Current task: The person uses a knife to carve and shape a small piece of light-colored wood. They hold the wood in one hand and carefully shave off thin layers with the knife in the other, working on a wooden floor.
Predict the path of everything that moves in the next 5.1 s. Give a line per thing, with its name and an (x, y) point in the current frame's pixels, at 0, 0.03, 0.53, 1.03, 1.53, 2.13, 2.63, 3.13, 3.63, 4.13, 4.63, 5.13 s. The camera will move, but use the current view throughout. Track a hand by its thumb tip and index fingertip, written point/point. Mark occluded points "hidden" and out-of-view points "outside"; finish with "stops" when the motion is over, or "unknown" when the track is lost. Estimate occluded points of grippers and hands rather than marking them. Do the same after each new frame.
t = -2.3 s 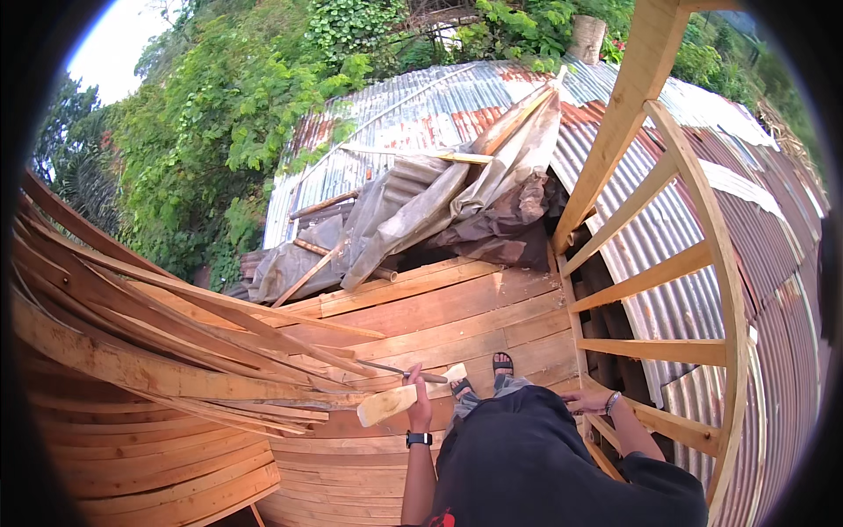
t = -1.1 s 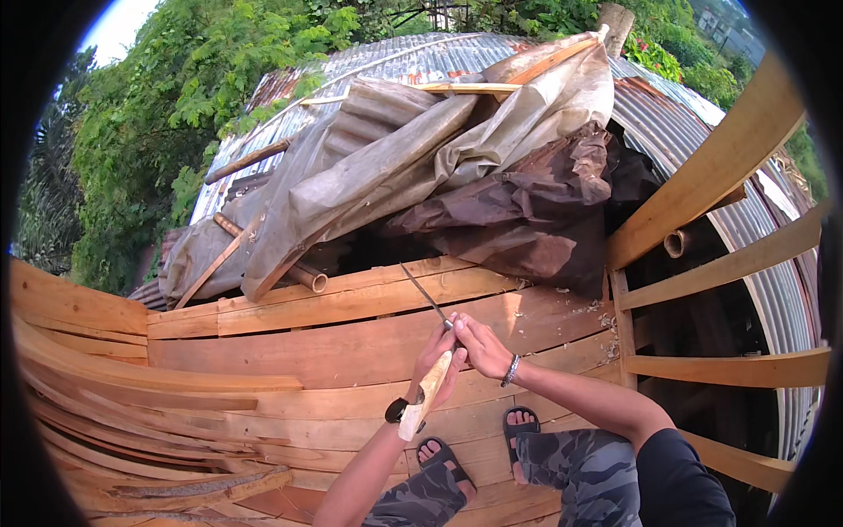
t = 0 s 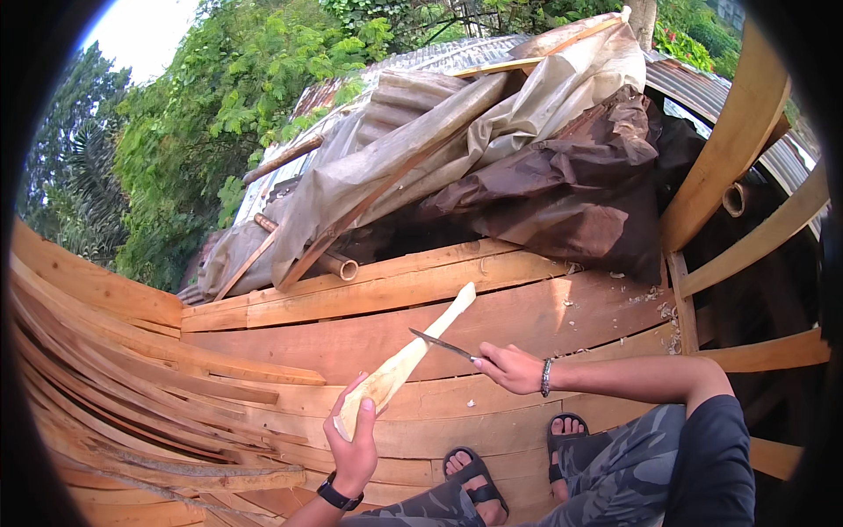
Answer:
light-colored paddle-shaped wood piece: (404, 361) (407, 373) (425, 405) (443, 405) (462, 402) (467, 401) (468, 405) (459, 398) (451, 394) (448, 390) (430, 389) (419, 390)
carving knife: (464, 353) (464, 358) (474, 367) (490, 360) (486, 371) (490, 370) (483, 395) (495, 357) (498, 342) (491, 346) (464, 371) (474, 369)
left hand: (371, 401)/(369, 383) (372, 414)/(368, 393) (394, 467)/(387, 439) (408, 483)/(409, 459) (414, 487)/(443, 465) (419, 482)/(450, 462) (424, 487)/(455, 466) (410, 476)/(424, 445) (408, 469)/(411, 440) (408, 454)/(397, 427) (378, 442)/(369, 426) (364, 436)/(346, 419)
right hand: (476, 362)/(486, 363) (476, 364)/(487, 366) (485, 371)/(498, 380) (495, 368)/(508, 379) (493, 380)/(505, 393) (497, 381)/(508, 393) (500, 388)/(512, 400) (503, 360)/(514, 374) (498, 351)/(509, 368) (494, 353)/(505, 367) (485, 364)/(497, 382) (487, 369)/(502, 389)

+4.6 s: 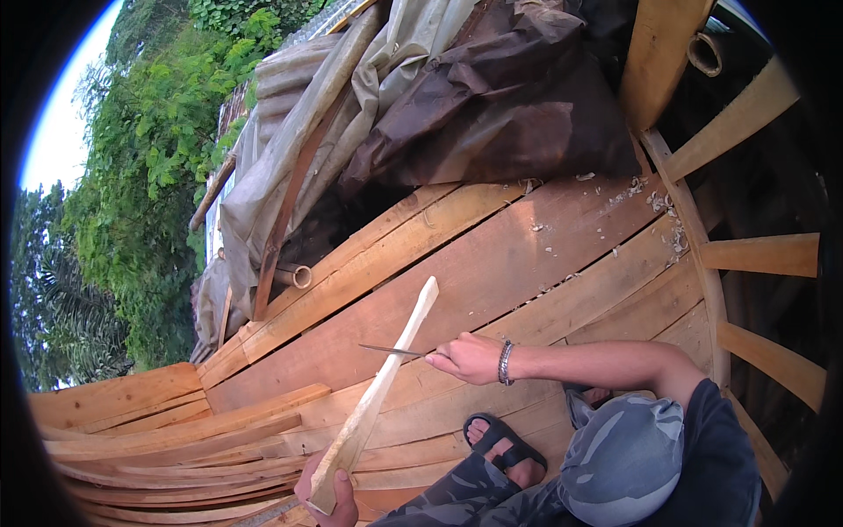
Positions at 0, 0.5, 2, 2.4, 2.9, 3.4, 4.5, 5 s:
light-colored paddle-shaped wood piece: (373, 397) (367, 398) (383, 413) (389, 412) (380, 407) (378, 405) (372, 405) (366, 412)
carving knife: (418, 354) (425, 351) (436, 377) (460, 333) (463, 329) (457, 328) (466, 324) (472, 323)
left hand: (336, 468)/(327, 452) (324, 463)/(309, 449) (354, 465)/(324, 453) (378, 467)/(330, 454) (356, 456)/(327, 439) (349, 456)/(323, 440) (341, 444)/(321, 432) (355, 436)/(329, 427)
right hand: (436, 342)/(460, 351) (436, 350)/(466, 360) (453, 371)/(475, 377) (462, 347)/(482, 358) (467, 342)/(484, 354) (460, 345)/(479, 354) (473, 334)/(492, 343) (479, 334)/(499, 340)

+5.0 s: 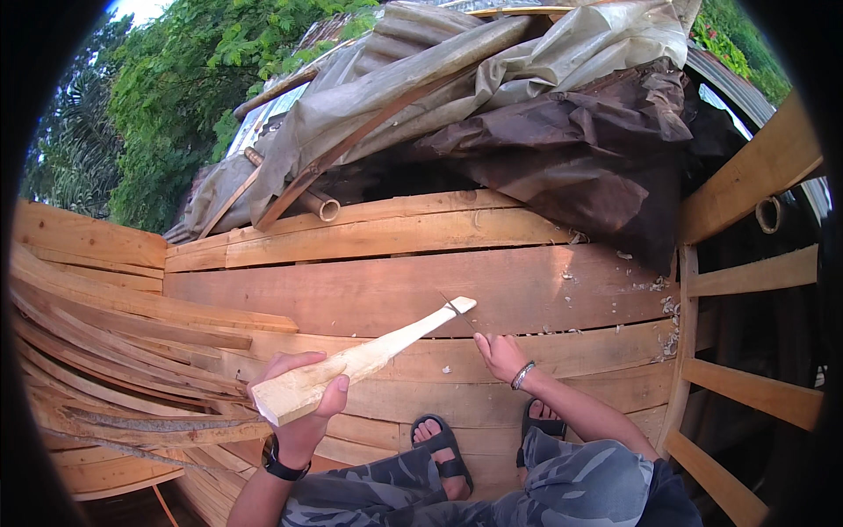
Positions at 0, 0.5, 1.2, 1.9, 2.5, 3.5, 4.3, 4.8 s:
light-colored paddle-shaped wood piece: (365, 360) (371, 361) (389, 370) (400, 369) (395, 367) (443, 365) (414, 361) (410, 352)
carving knife: (470, 325) (475, 321) (483, 320) (489, 319) (483, 325) (486, 331) (479, 319) (463, 328)
left hand: (341, 380)/(318, 359) (369, 374)/(341, 354) (407, 382)/(370, 360) (418, 384)/(375, 360) (381, 411)/(354, 406) (390, 439)/(392, 435) (363, 414)/(346, 408) (352, 402)/(329, 398)
right hand: (474, 338)/(485, 352) (482, 329)/(494, 341) (489, 327)/(500, 338) (492, 330)/(504, 338) (485, 339)/(499, 344) (490, 341)/(500, 347) (478, 332)/(490, 335) (464, 344)/(479, 347)

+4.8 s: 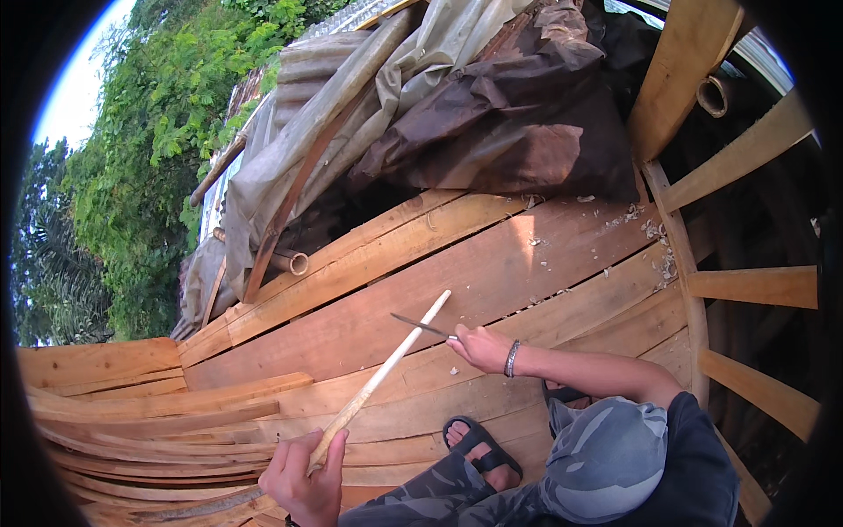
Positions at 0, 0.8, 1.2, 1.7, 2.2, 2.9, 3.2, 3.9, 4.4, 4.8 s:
carving knife: (443, 333) (426, 342) (428, 343) (424, 341) (442, 315) (424, 334) (422, 339) (428, 327) (443, 310) (417, 349)
left hand: (340, 437)/(318, 440) (320, 426)/(299, 435) (311, 424)/(289, 442) (306, 419)/(283, 435) (305, 417)/(281, 430) (303, 422)/(283, 442) (304, 425)/(284, 443) (307, 422)/(287, 440) (313, 422)/(293, 440) (317, 426)/(297, 442)
right hand: (448, 348)/(465, 345) (440, 347)/(455, 344) (439, 351)/(455, 346) (435, 340)/(450, 336) (444, 333)/(459, 332) (437, 337)/(454, 337) (437, 339)/(452, 337) (439, 335)/(455, 333) (444, 322)/(460, 321) (436, 341)/(453, 337)

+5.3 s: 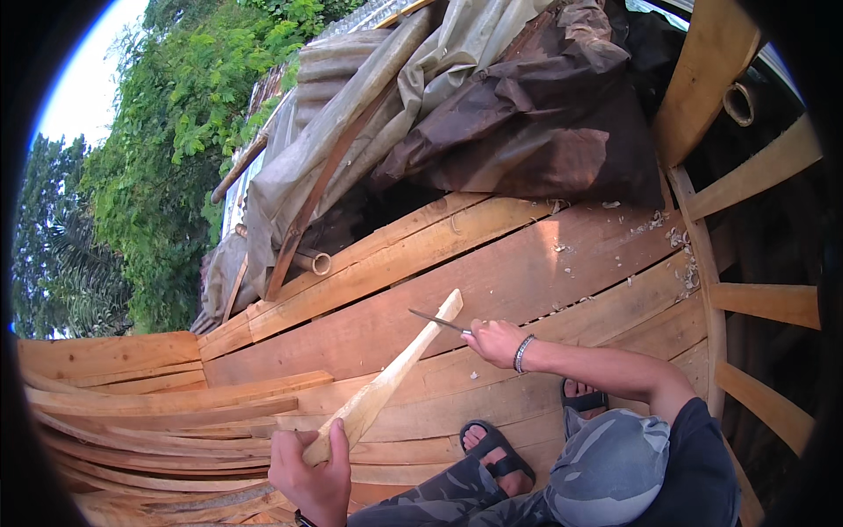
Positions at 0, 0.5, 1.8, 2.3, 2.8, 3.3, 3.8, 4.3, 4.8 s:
light-colored paddle-shaped wood piece: (386, 382) (393, 380) (398, 385) (400, 387) (400, 386) (408, 381) (403, 382) (397, 385) (402, 380)
carving knife: (457, 328) (474, 309) (457, 339) (450, 348) (466, 326) (478, 316) (452, 345) (452, 343) (474, 314)
left hand: (338, 425)/(315, 442) (336, 430)/(314, 449) (354, 436)/(332, 450) (367, 437)/(345, 452) (367, 438)/(347, 454) (368, 437)/(345, 456) (364, 440)/(343, 458) (362, 435)/(340, 452) (367, 434)/(347, 451)

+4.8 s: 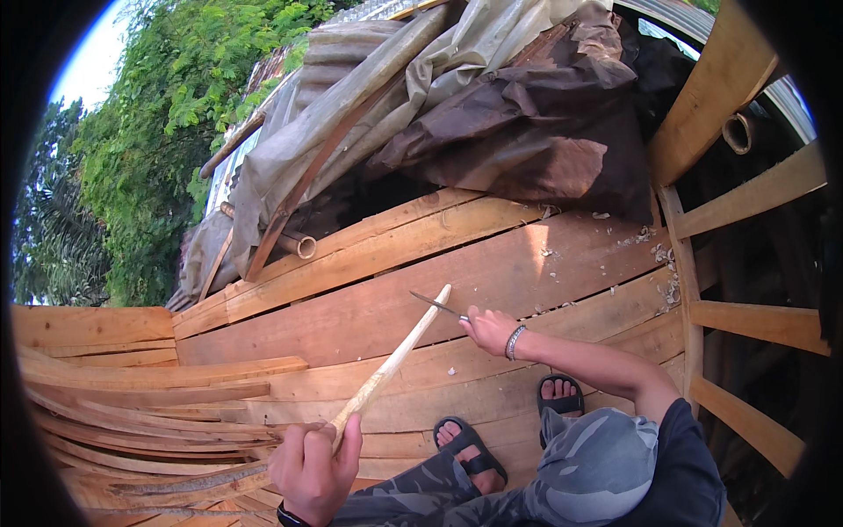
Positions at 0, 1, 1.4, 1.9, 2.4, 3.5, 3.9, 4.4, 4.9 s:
light-colored paddle-shaped wood piece: (387, 368) (377, 374) (380, 373) (378, 376) (372, 378) (378, 374) (404, 367) (393, 369) (386, 371)
carving knife: (454, 312) (435, 339) (454, 311) (458, 312) (438, 338) (427, 342) (462, 311) (448, 326) (432, 342)

